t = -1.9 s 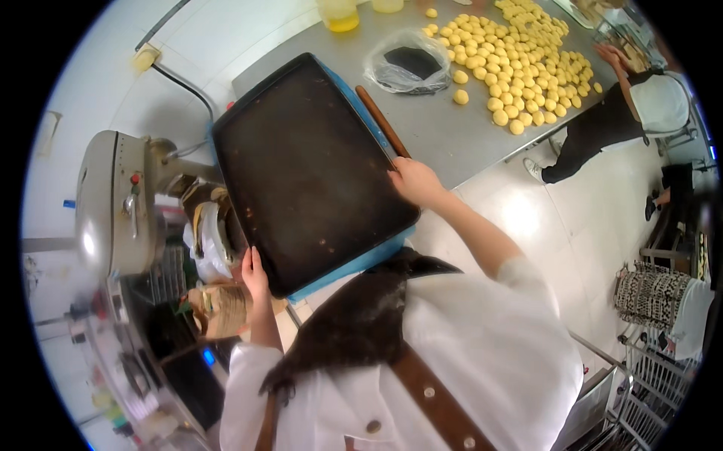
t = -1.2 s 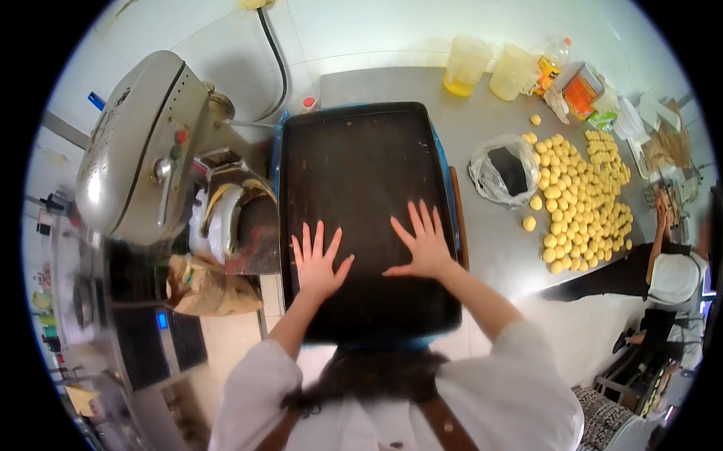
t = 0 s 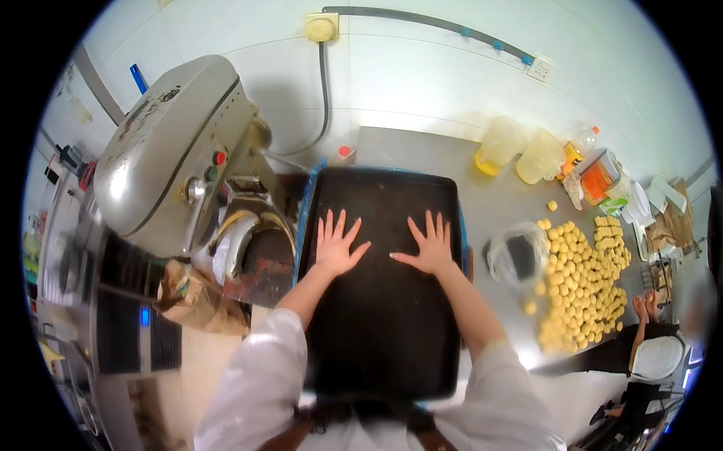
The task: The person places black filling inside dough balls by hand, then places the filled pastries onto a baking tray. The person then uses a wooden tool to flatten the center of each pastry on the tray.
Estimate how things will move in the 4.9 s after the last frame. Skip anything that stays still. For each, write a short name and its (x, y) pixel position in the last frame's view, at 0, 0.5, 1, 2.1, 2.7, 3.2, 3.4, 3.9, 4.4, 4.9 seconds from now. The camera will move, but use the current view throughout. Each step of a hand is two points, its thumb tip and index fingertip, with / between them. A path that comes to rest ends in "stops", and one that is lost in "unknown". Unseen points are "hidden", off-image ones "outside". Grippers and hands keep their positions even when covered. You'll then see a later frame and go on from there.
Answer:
left hand: (366, 249)/(358, 221) (368, 230)/(359, 206) (367, 218)/(356, 194) (373, 229)/(371, 208) (361, 240)/(356, 217) (379, 257)/(377, 234) (368, 261)/(361, 238) (350, 269)/(345, 248) (369, 306)/(364, 282) (348, 307)/(343, 285)

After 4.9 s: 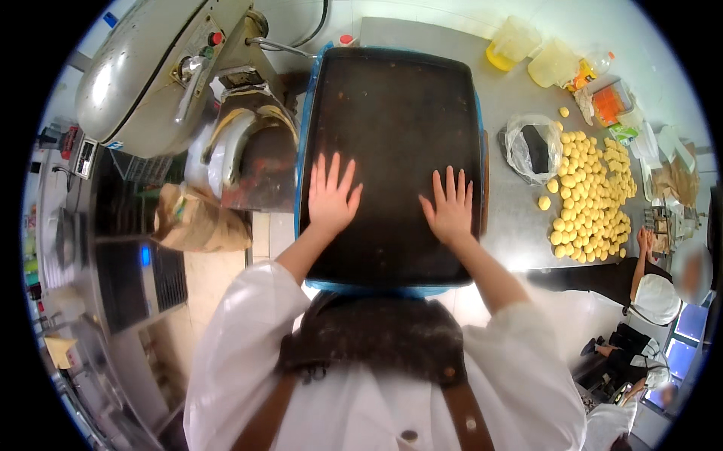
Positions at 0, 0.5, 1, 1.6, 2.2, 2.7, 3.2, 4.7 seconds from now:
left hand: (358, 187)/(353, 162) (374, 218)/(371, 191) (357, 220)/(353, 193) (356, 183)/(350, 156) (376, 102)/(363, 76) (389, 91)/(377, 74) (363, 102)/(357, 82) (385, 123)/(380, 103)
right hand: (422, 200)/(437, 172) (393, 224)/(409, 191) (383, 244)/(398, 205) (399, 186)/(416, 152) (413, 108)/(432, 81) (399, 99)/(413, 76) (420, 110)/(431, 88) (400, 121)/(413, 103)

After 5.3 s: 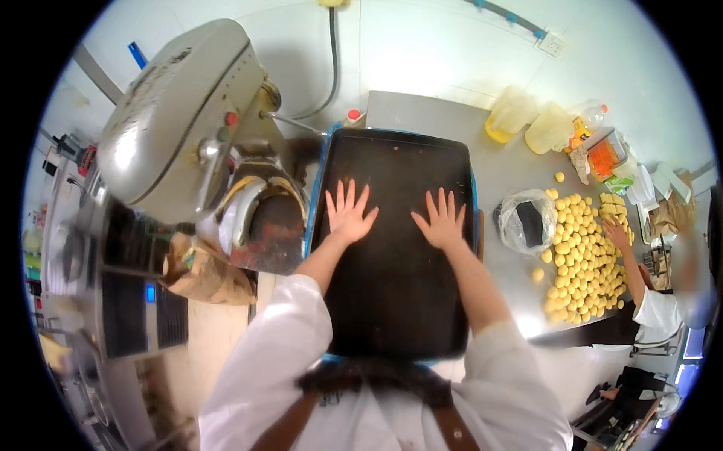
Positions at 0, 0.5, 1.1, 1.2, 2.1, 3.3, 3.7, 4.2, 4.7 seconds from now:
empty black baking tray: (395, 237) (394, 245) (393, 261) (394, 265) (429, 238) (397, 262) (393, 248) (393, 255) (393, 242)
left hand: (373, 209)/(367, 190) (314, 320)/(301, 329) (292, 317)/(284, 335) (281, 305)/(276, 324) (210, 182)/(207, 227) (290, 320)/(299, 318) (315, 325)/(300, 328) (372, 290)/(372, 265) (371, 284)/(371, 262)
right hand: (416, 216)/(431, 193) (456, 330)/(466, 337) (491, 323)/(487, 332) (513, 315)/(504, 317) (603, 227)/(599, 263) (494, 335)/(485, 345) (465, 328)/(472, 334) (405, 302)/(423, 276) (380, 309)/(395, 278)

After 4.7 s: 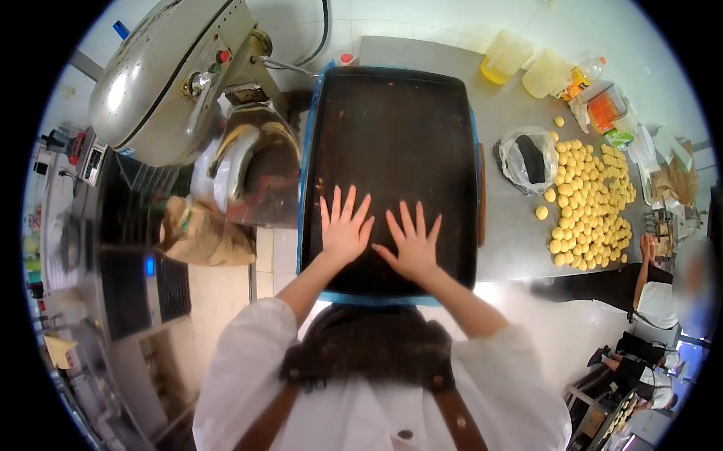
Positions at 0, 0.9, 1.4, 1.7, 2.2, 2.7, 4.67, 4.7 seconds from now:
empty black baking tray: (390, 175) (389, 179) (391, 170) (391, 169) (393, 171) (391, 168) (430, 96) (430, 83)
left hand: (370, 220)/(368, 196) (385, 175)/(384, 151) (385, 126)/(382, 105) (373, 106)/(365, 90) (376, 90)/(368, 75) (362, 94)/(353, 75) (192, 104)/(213, 135) (185, 76)/(208, 111)
right hand: (380, 245)/(395, 212) (396, 171)/(404, 150) (401, 123)/(411, 104) (406, 109)/(419, 90) (412, 89)/(421, 73) (421, 89)/(432, 74) (609, 137)/(576, 148) (617, 116)/(582, 132)

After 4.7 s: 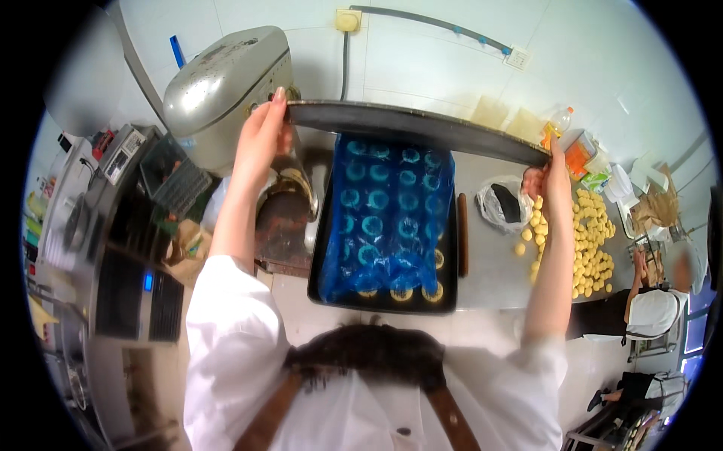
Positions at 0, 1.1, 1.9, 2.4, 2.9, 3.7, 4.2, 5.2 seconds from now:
empty black baking tray: (420, 125) (396, 153) (400, 206) (402, 206) (394, 219) (391, 220) (394, 211) (394, 214)
blue plastic sheet: (386, 214) (386, 214) (386, 214) (382, 284) (327, 179) stops
left hand: (283, 94)/(286, 122) (255, 140)/(287, 135) (301, 240)/(313, 217) (299, 232)/(312, 213) (311, 265)/(309, 243) (326, 209)/(316, 204) (366, 183)/(358, 164) unknown
right hand: (554, 137)/(535, 159) (554, 203)/(538, 186) (494, 284)/(484, 270) (448, 309)/(449, 304) (467, 281)/(474, 290) (444, 203)/(463, 197) (428, 178)/(441, 164) (413, 158)/(427, 145)

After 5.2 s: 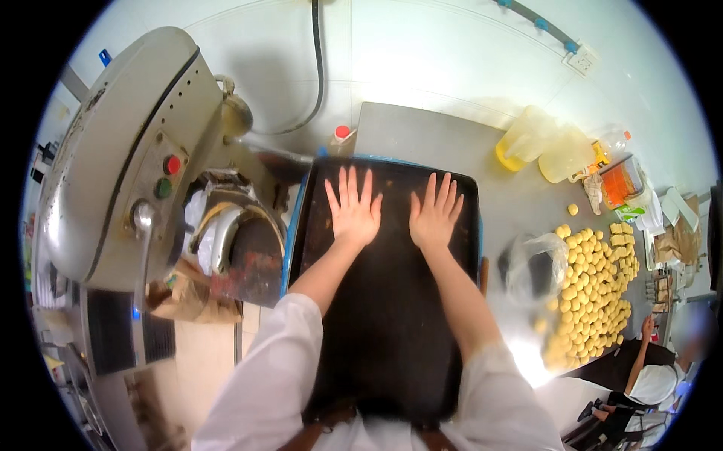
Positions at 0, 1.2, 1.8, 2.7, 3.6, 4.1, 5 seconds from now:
empty black baking tray: (384, 282) (383, 288) (386, 288) (386, 289) (383, 292) (381, 299) (379, 309)
right hand: (415, 198)/(436, 177) (392, 299)/(394, 241) (402, 288)/(413, 234) (390, 250)/(408, 205) (391, 329)/(410, 280) (377, 354)/(398, 302) (460, 387)/(470, 393)

